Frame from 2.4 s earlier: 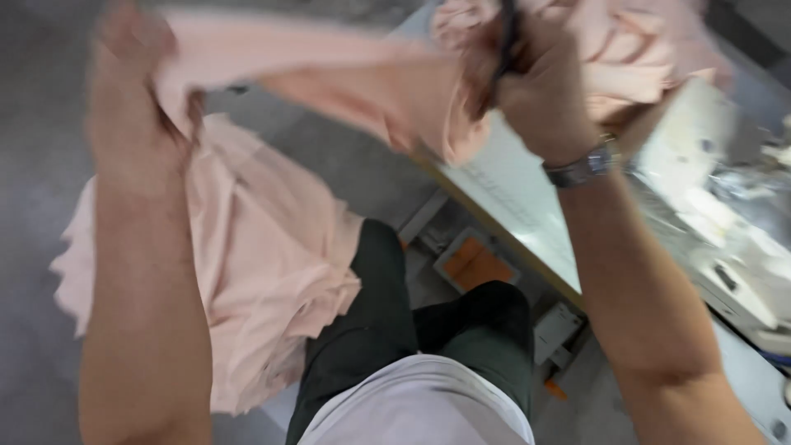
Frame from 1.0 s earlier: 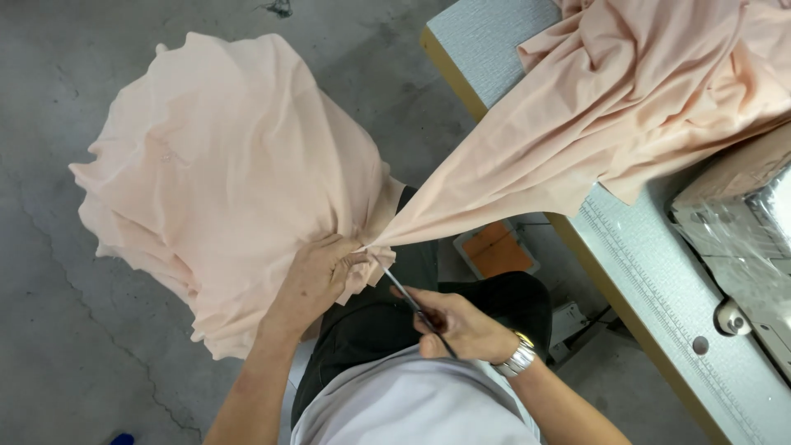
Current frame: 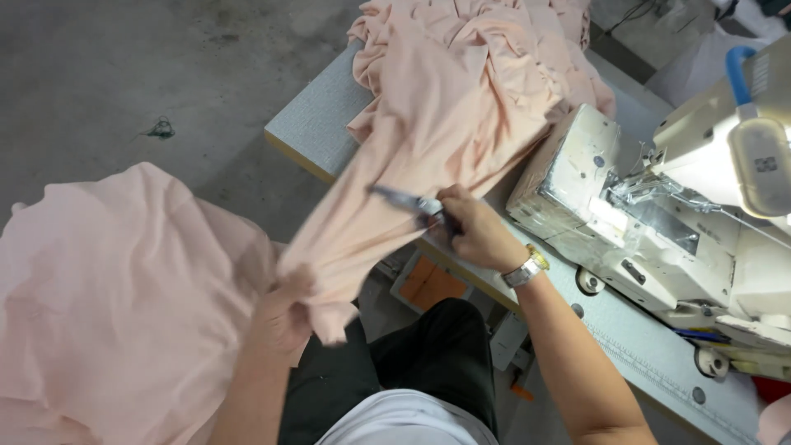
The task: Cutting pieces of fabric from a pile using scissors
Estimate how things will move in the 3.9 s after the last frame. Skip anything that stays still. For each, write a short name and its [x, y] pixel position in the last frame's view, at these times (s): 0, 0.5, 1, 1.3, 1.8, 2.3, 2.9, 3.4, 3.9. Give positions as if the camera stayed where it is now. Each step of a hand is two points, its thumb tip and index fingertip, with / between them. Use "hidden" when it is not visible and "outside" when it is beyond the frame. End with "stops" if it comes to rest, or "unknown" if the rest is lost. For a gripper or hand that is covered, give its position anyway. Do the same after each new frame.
metal scissors: [426, 206] [415, 138] [252, 262] [273, 322] [332, 349] [309, 346] [436, 180] [434, 226] [298, 230]
pink fabric piece: [389, 173] [267, 168] outside [64, 325] [61, 314] [90, 303] [70, 307] [70, 307] hidden
pink fabric piece: hidden hidden [358, 138] [357, 174] [358, 175] [358, 175] [351, 173] [289, 236] outside
left hand: [316, 284]/[312, 266] [130, 141]/[113, 141] outside outside [260, 326]/[257, 338] [271, 330]/[268, 326] [346, 251]/[338, 227] [171, 237]/[180, 223] unknown
right hand: [442, 228]/[435, 225] [411, 170]/[414, 175] [263, 284]/[278, 296] [279, 338]/[285, 342] [332, 399]/[313, 334] [310, 395]/[292, 336] [438, 211]/[433, 185] [420, 245]/[422, 246] [309, 250]/[285, 258]

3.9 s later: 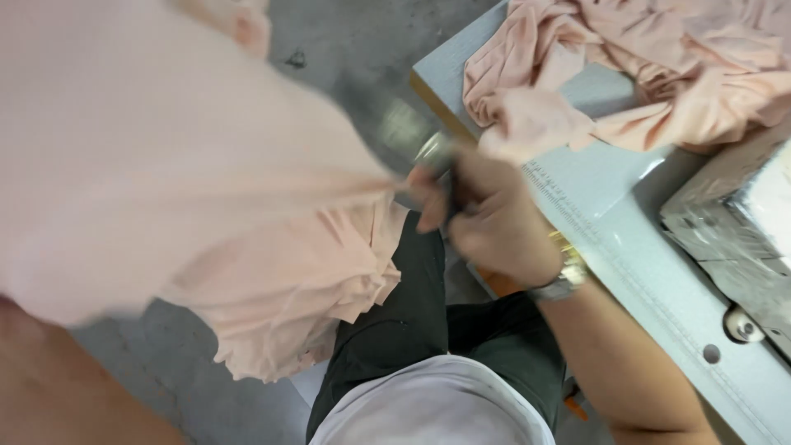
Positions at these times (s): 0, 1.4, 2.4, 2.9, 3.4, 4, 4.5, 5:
metal scissors: [441, 167] [377, 292] [541, 185] [650, 95] [414, 162] [393, 251] [389, 297] [520, 241]
pink fabric piece: [161, 161] [247, 201] [240, 212] [240, 212] hidden hidden hidden hidden
pink fabric piece: [525, 87] [525, 87] [502, 128] [395, 206] [148, 155] [245, 211] [240, 207] [222, 213]
pink fabric piece: hidden hidden hidden hidden [535, 107] [526, 133] stops
right hand: [444, 191]/[422, 193] [373, 341]/[362, 279] [540, 222]/[558, 212] [590, 161]/[584, 169] [407, 214]/[400, 203] [385, 278]/[389, 273] [387, 341]/[370, 299] [518, 283]/[506, 252]

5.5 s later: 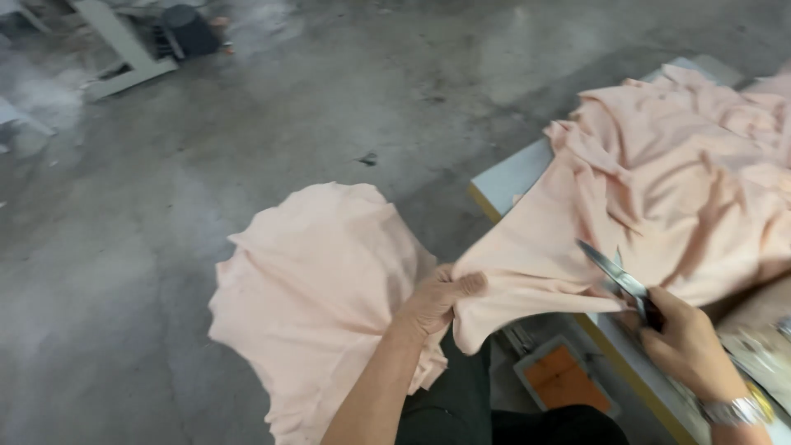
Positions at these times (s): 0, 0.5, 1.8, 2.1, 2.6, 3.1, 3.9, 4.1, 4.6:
metal scissors: [630, 286] [654, 213] [435, 352] [438, 346] [448, 341] [450, 387] [640, 278] [617, 283] [636, 214]
pink fabric piece: [550, 247] [475, 239] [326, 280] [316, 277] [327, 278] [333, 273] stops
pink fabric piece: hidden hidden [547, 241] [551, 242] [553, 249] [554, 252] [568, 212] [543, 236] [454, 188]
left hand: [484, 281]/[478, 292] [391, 163]/[383, 167] [217, 311]/[215, 311] [341, 356]/[326, 341] [420, 355]/[428, 362] [427, 349]/[428, 356] [539, 275]/[522, 265] [492, 305]/[499, 293] [363, 147]/[365, 147]
right hand: [632, 323]/[629, 307] [611, 246]/[618, 250] [430, 375]/[434, 376] [432, 372]/[435, 371] [437, 373]/[447, 349] [444, 421]/[434, 367] [629, 311]/[637, 281] [620, 310]/[621, 288] [589, 243]/[596, 244]

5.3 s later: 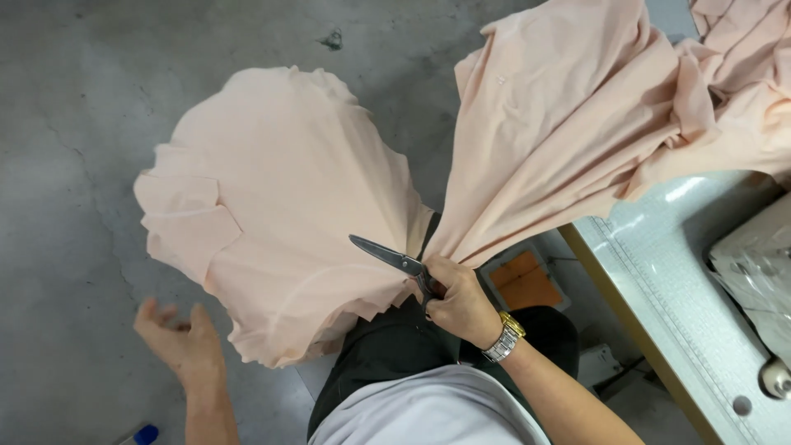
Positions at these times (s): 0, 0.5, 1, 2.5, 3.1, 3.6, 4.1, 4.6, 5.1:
metal scissors: [410, 266] [466, 308] [419, 292] [488, 258] [425, 279] [442, 313] [428, 303] [671, 166] [661, 195]
pink fabric piece: [556, 124] [557, 143] [557, 143] [288, 172] [287, 201] [298, 195] [329, 201] [333, 217] [333, 217]
pink fabric piece: hidden hidden hidden [605, 161] [567, 178] [576, 173] [576, 173] [575, 170] [550, 191]
left hand: [194, 307]/[152, 302] [406, 273]/[405, 281] [394, 268]/[368, 250] [121, 207]/[115, 149] [407, 281]/[403, 269] [411, 281]/[404, 275] [406, 278]/[400, 278] [511, 180]/[514, 194] [487, 221]/[484, 222]
right hand: [411, 280]/[435, 294] [450, 366]/[456, 287] [413, 344]/[409, 283] [475, 270]/[485, 269] [423, 310]/[426, 272] [439, 356]/[423, 297] [417, 359]/[412, 287] [634, 205]/[654, 185] [635, 216]/[656, 208]

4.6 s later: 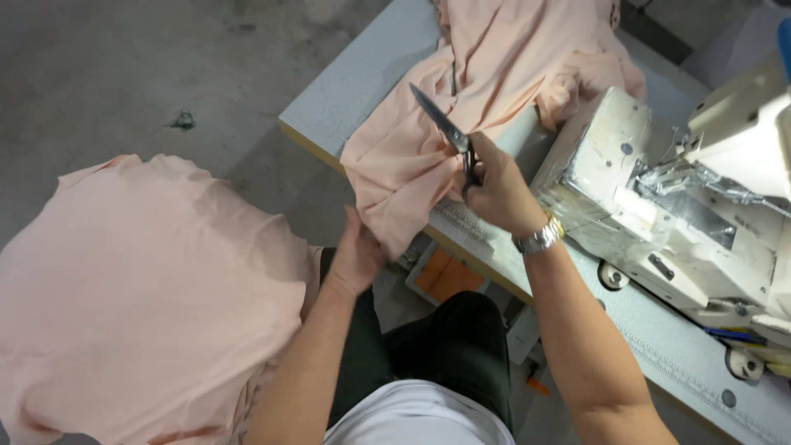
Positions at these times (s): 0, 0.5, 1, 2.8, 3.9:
metal scissors: [457, 140] [462, 164] [457, 183] [247, 207] [314, 338]
pink fabric piece: [402, 167] [381, 192] [376, 205] outside [107, 296]
pink fabric piece: [507, 62] [507, 72] [499, 86] [367, 113] [377, 145]
left hand: [348, 194]/[370, 204] [331, 237]/[330, 239] [315, 238]/[319, 237] outside [262, 316]/[270, 312]
right hand: [448, 179]/[453, 158] [453, 187]/[464, 175] [466, 203]/[470, 193] [290, 245]/[241, 258] [329, 375]/[296, 340]

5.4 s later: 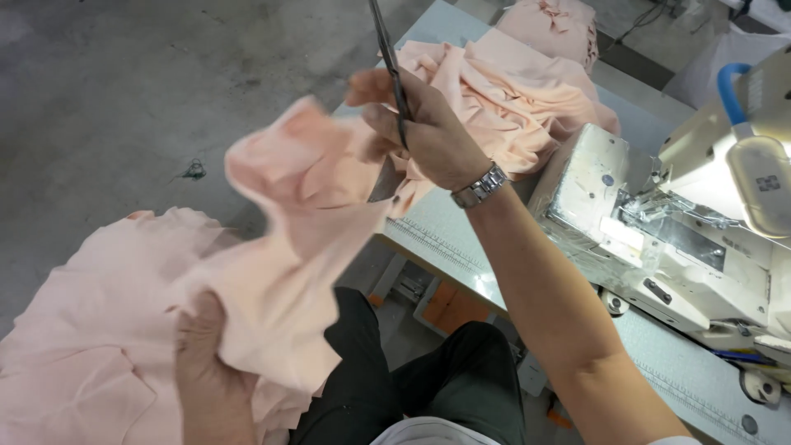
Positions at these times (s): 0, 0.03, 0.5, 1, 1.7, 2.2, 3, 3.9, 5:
metal scissors: [393, 68] [390, 71] [306, 227] [312, 231] [323, 326] [325, 364] [453, 214] [307, 305] [328, 370]
pink fabric piece: [290, 241] [272, 249] [124, 319] [41, 295] [134, 342] [139, 335] [168, 315] hidden hidden
pink fabric piece: hidden hidden [430, 149] [405, 163] [409, 203] [405, 207] [398, 208] [55, 370] [143, 336]
pink fabric piece: hidden hidden hidden hidden hidden hidden hidden [400, 179] [386, 199]
left hand: [216, 293]/[219, 276] [194, 298]/[199, 273] outside/[53, 236] outside [314, 354]/[311, 347] [290, 347]/[293, 351] [346, 272]/[348, 271] outside [303, 348]/[269, 337]
right hand: [369, 115]/[358, 93] [367, 114]/[360, 99] [327, 250]/[305, 244] [318, 275]/[293, 271] [326, 362]/[323, 331] [335, 404]/[311, 368] [475, 244]/[456, 219] [314, 325]/[321, 326] [338, 407]/[313, 366]

